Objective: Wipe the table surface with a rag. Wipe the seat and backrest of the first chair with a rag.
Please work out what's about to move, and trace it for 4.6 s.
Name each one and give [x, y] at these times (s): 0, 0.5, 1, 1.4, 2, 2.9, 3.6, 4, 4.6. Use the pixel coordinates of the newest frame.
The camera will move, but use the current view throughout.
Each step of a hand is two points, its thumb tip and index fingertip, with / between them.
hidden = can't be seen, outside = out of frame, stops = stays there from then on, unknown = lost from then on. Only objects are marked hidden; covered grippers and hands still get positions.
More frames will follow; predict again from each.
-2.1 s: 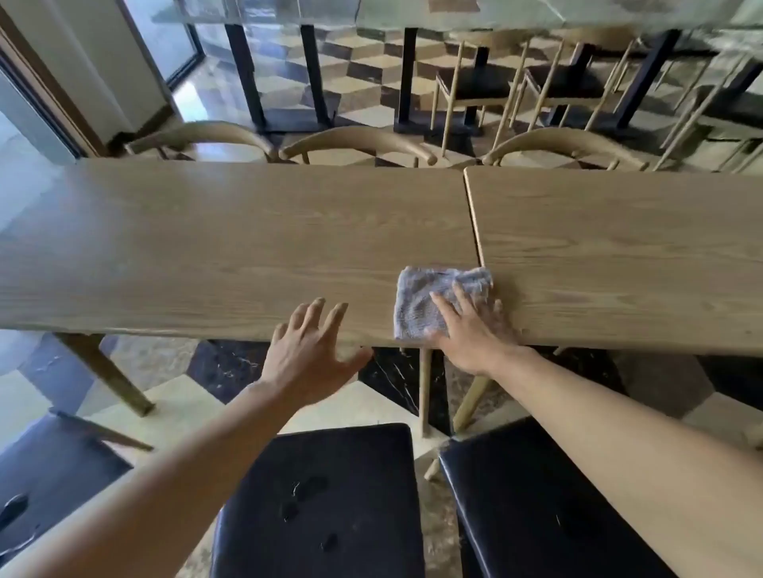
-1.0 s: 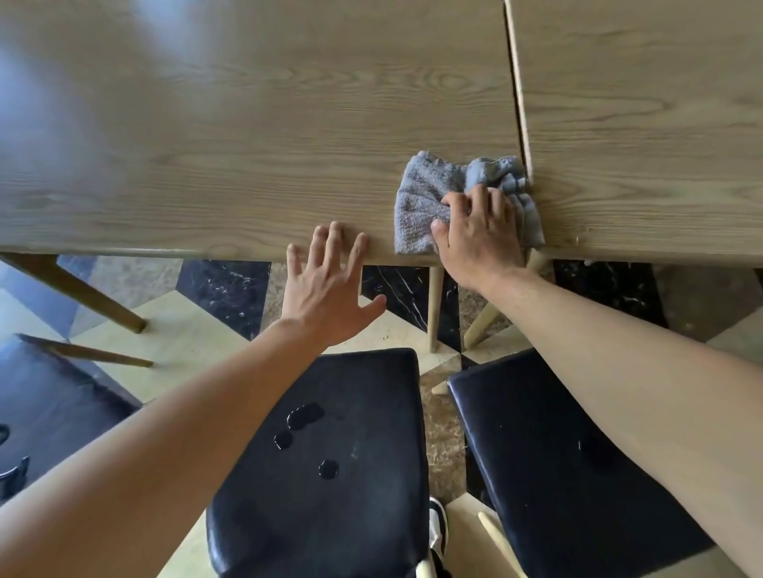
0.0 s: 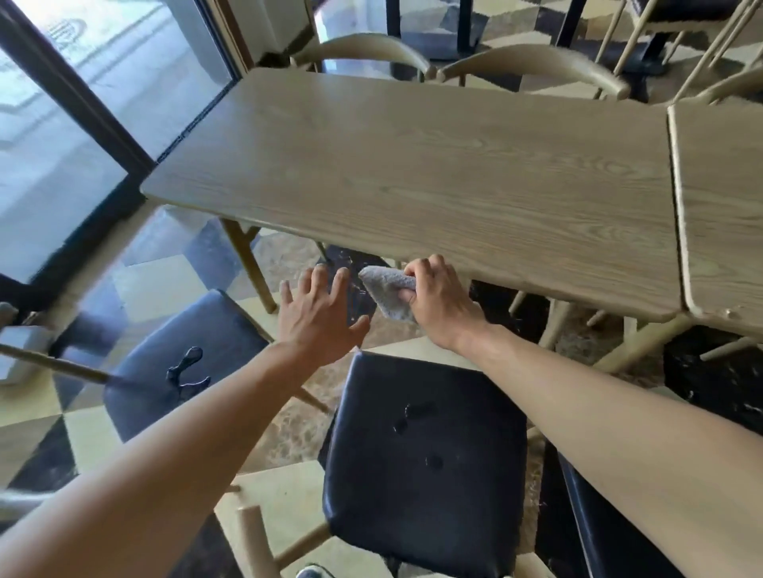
gray cloth rag: [393, 292] [197, 318] [115, 352] [132, 347] [118, 331] outside outside outside [121, 491]
left hand: [370, 314]/[342, 263] [114, 360]/[92, 323] [12, 408]/outside [52, 388]/[33, 356] [33, 342]/[28, 320] outside outside outside outside
right hand: [400, 289]/[408, 274] [196, 312]/[208, 296] [107, 341]/[126, 333] [125, 337]/[135, 333] [115, 319]/[117, 318] outside outside outside [137, 489]/[119, 476]

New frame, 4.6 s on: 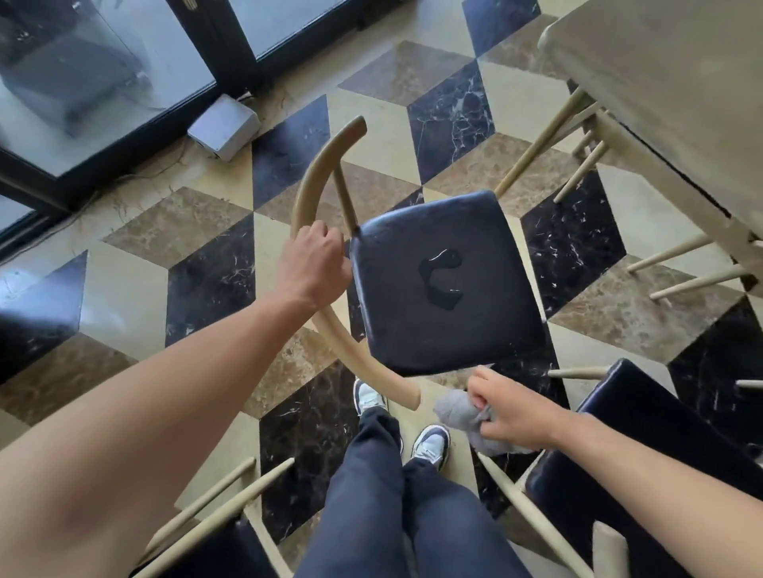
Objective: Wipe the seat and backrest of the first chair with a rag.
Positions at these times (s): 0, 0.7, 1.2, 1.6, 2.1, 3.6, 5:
gray cloth rag: [472, 420] [457, 279] [439, 297] [474, 216] [464, 252] [403, 261] [385, 254]
left hand: [342, 253]/[335, 252] [395, 210]/[385, 215] [421, 225]/[415, 225] [431, 203]/[419, 208] [427, 190]/[417, 198] [385, 217]/[381, 217] [344, 141]/[339, 127]
right hand: [483, 425]/[481, 408] [455, 259]/[468, 254] [428, 317]/[421, 295] [454, 219]/[459, 206] [459, 266]/[447, 257] [367, 273]/[365, 266] [364, 269]/[359, 256]

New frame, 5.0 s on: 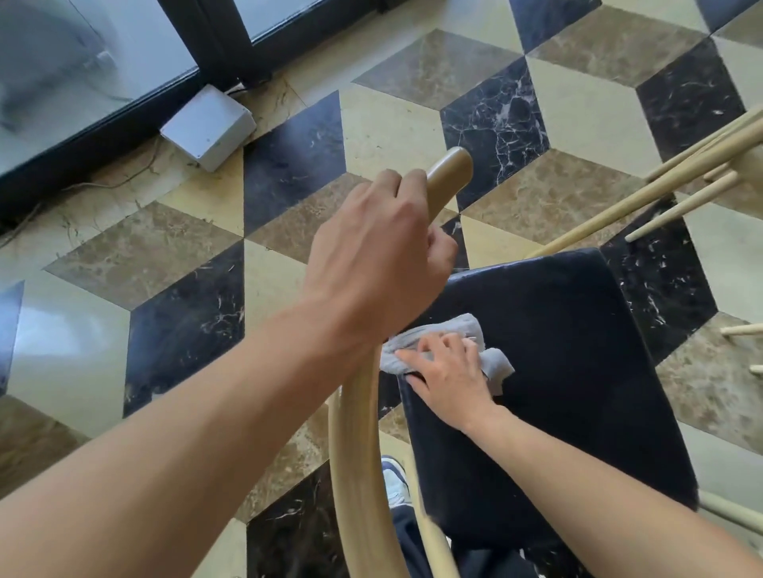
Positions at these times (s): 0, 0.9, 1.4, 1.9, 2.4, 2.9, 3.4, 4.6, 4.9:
gray cloth rag: [446, 352] [475, 411] [558, 501] [575, 534] [635, 502] [663, 412] [631, 415] [482, 415] [494, 335]
left hand: [439, 214]/[423, 179] [447, 423]/[411, 366] outside outside [645, 520]/[626, 517] [593, 455]/[575, 452] [553, 401]/[549, 387] [424, 338]/[425, 340] [417, 348]/[414, 346]
right hand: [413, 373]/[406, 352] [453, 415]/[444, 402] [521, 509]/[509, 491] [529, 529]/[521, 513] [593, 491]/[599, 474] [661, 403]/[665, 390] [601, 414]/[605, 397] [442, 429]/[434, 398] [460, 321]/[471, 295]

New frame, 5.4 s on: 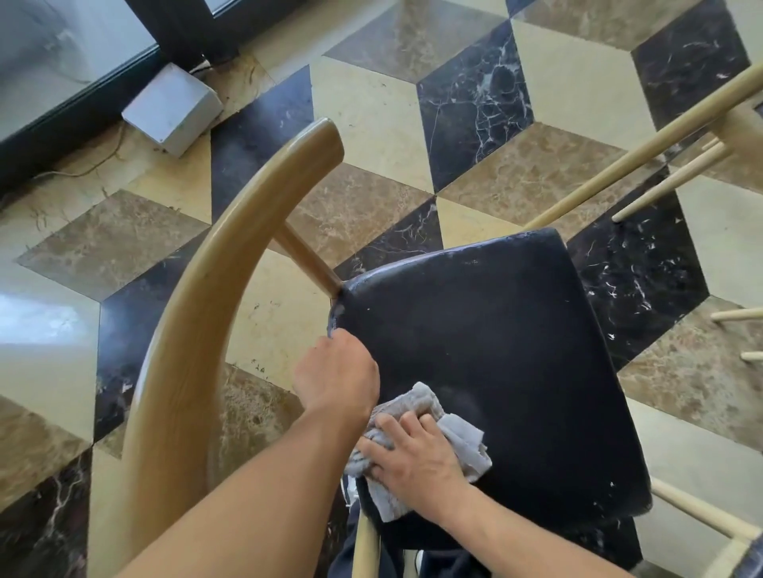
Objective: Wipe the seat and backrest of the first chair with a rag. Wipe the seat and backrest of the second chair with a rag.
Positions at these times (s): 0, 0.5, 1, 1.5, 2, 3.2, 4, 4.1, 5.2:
gray cloth rag: [420, 447] [446, 282] [462, 509] [604, 460] outside hidden outside outside hidden
left hand: [341, 353]/[343, 347] [329, 347]/[331, 343] [394, 438]/[381, 440] [488, 448]/[476, 453] [496, 524]/[481, 529] unknown
right hand: [376, 475]/[365, 441] [415, 264]/[430, 238] [439, 545]/[417, 531] [605, 456]/[618, 423] [520, 566]/[525, 537] unknown

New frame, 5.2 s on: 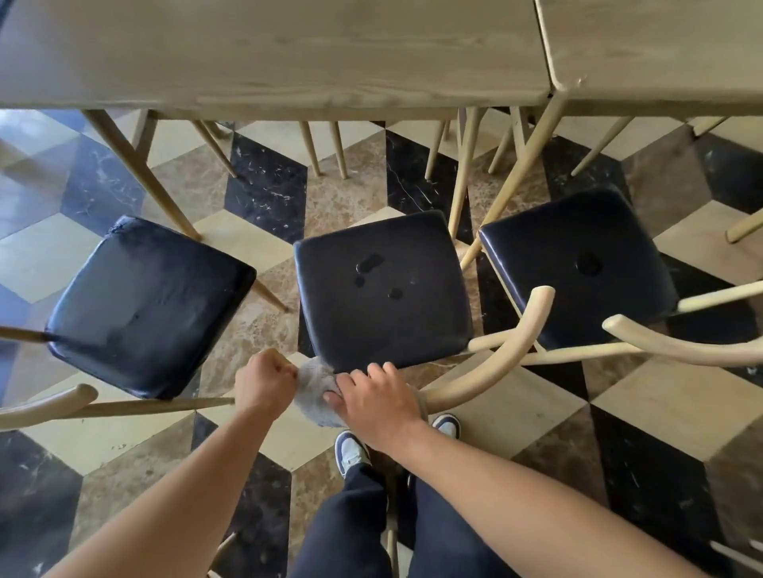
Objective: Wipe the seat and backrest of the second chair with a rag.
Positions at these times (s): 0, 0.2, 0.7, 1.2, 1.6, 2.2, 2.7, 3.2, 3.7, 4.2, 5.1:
gray cloth rag: [328, 393] [382, 401] [461, 368] [516, 306] [514, 293] [453, 296] [441, 194] [424, 223] [416, 232] [355, 263] [332, 272]
left hand: [282, 373]/[293, 375] [282, 369]/[291, 372] [424, 384]/[421, 394] [418, 436]/[427, 405] [428, 406]/[429, 393] [408, 313]/[398, 322] [400, 276]/[407, 267] [388, 269]/[386, 275] [357, 296]/[354, 302] [323, 285]/[321, 289] [287, 306]/[280, 305]
right hand: [333, 392]/[354, 391] [393, 382]/[417, 391] [464, 352]/[476, 366] [526, 275]/[526, 286] [519, 278]/[525, 273] [435, 270]/[453, 267] [446, 198]/[448, 187] [428, 245]/[422, 221] [407, 228]/[416, 207] [361, 266]/[345, 246] [336, 266]/[314, 268]

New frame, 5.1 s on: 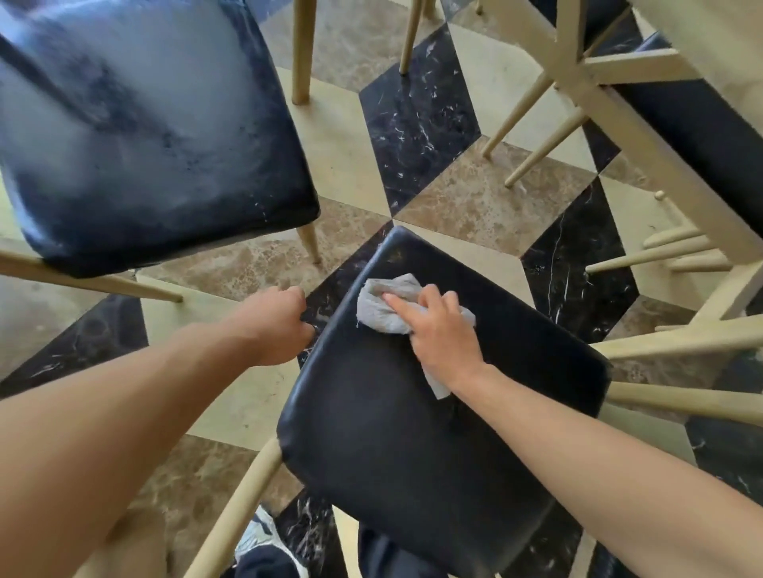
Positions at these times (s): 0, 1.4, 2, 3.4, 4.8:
gray cloth rag: [408, 319] [352, 427] [366, 492] [463, 472] [421, 512]
left hand: [305, 320]/[299, 303] [270, 351]/[274, 359] [329, 404]/[314, 397] [447, 424]/[437, 419] [399, 471]/[387, 454]
right hand: [421, 317]/[390, 290] [348, 441]/[329, 448] [368, 513]/[349, 522] [487, 472]/[453, 467] [404, 525]/[435, 505]

